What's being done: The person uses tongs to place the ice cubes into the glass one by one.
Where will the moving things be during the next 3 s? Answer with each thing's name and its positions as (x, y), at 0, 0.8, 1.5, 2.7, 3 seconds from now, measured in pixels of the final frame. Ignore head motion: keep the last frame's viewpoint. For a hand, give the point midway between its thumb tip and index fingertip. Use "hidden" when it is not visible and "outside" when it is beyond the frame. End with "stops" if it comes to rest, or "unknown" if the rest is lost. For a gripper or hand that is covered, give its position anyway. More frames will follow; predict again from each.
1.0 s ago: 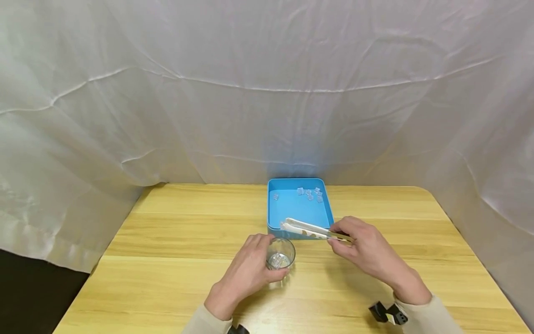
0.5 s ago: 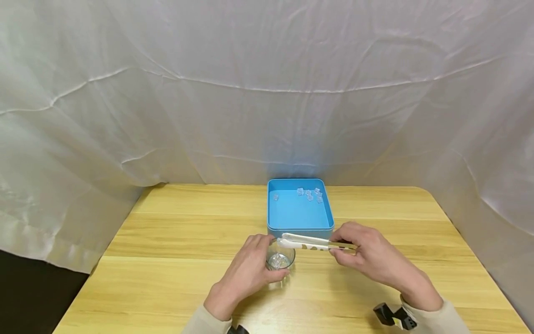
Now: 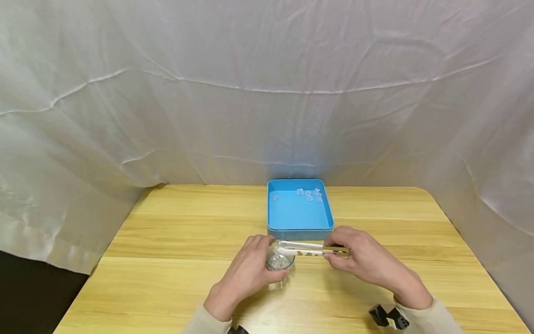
white-tipped metal tongs: (310, 250) (311, 249) (312, 249) (310, 213) (307, 207)
right hand: (325, 253) (325, 252) (326, 252) (323, 221) (321, 216)

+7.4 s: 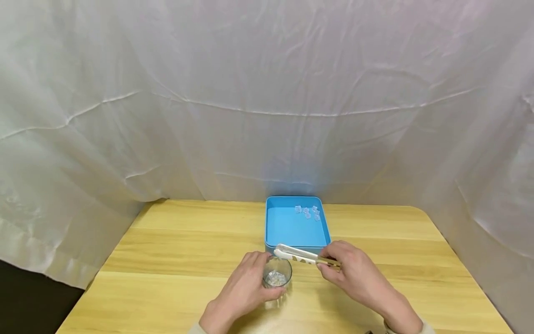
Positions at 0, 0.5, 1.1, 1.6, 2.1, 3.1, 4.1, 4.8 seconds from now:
white-tipped metal tongs: (306, 257) (305, 264) (304, 267) (304, 267) (304, 268) (306, 266) (308, 245) (313, 237)
clear ice cube: (277, 250) (275, 259) (274, 263) hidden hidden hidden hidden hidden
right hand: (319, 265) (318, 270) (318, 272) (319, 273) (320, 273) (320, 271) (321, 254) (326, 246)

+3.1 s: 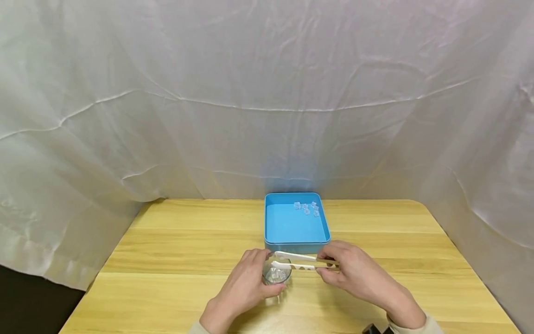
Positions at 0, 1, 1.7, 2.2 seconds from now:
white-tipped metal tongs: (305, 263) (306, 241) (312, 233) (323, 225)
right hand: (319, 267) (320, 250) (325, 242) (335, 235)

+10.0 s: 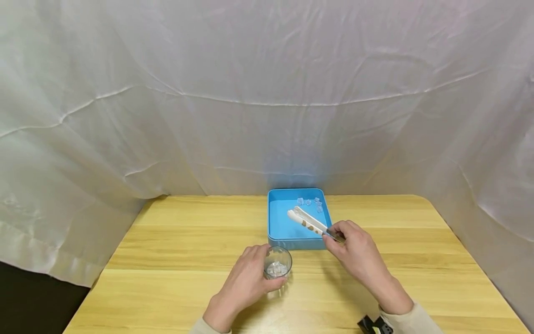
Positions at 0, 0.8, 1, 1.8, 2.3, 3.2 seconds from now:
white-tipped metal tongs: (314, 225) (324, 223) (324, 223) (322, 218) (319, 213) (315, 213)
right hand: (329, 236) (338, 234) (338, 233) (334, 224) (331, 220) (327, 218)

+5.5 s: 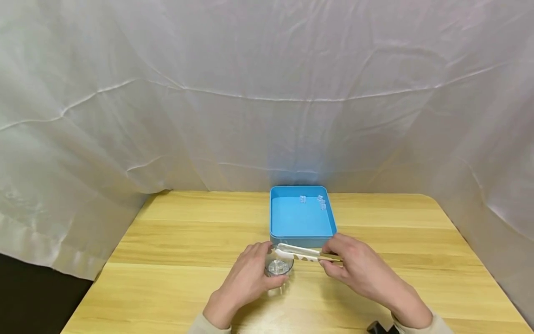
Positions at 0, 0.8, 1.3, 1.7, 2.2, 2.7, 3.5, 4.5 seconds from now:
white-tipped metal tongs: (308, 254) (307, 255) (306, 256) (307, 256) (306, 254) (307, 248) (309, 241) (315, 233)
clear ice cube: (278, 249) (277, 261) hidden hidden hidden hidden hidden hidden
right hand: (322, 261) (322, 261) (322, 261) (322, 262) (322, 261) (322, 257) (325, 251) (330, 242)

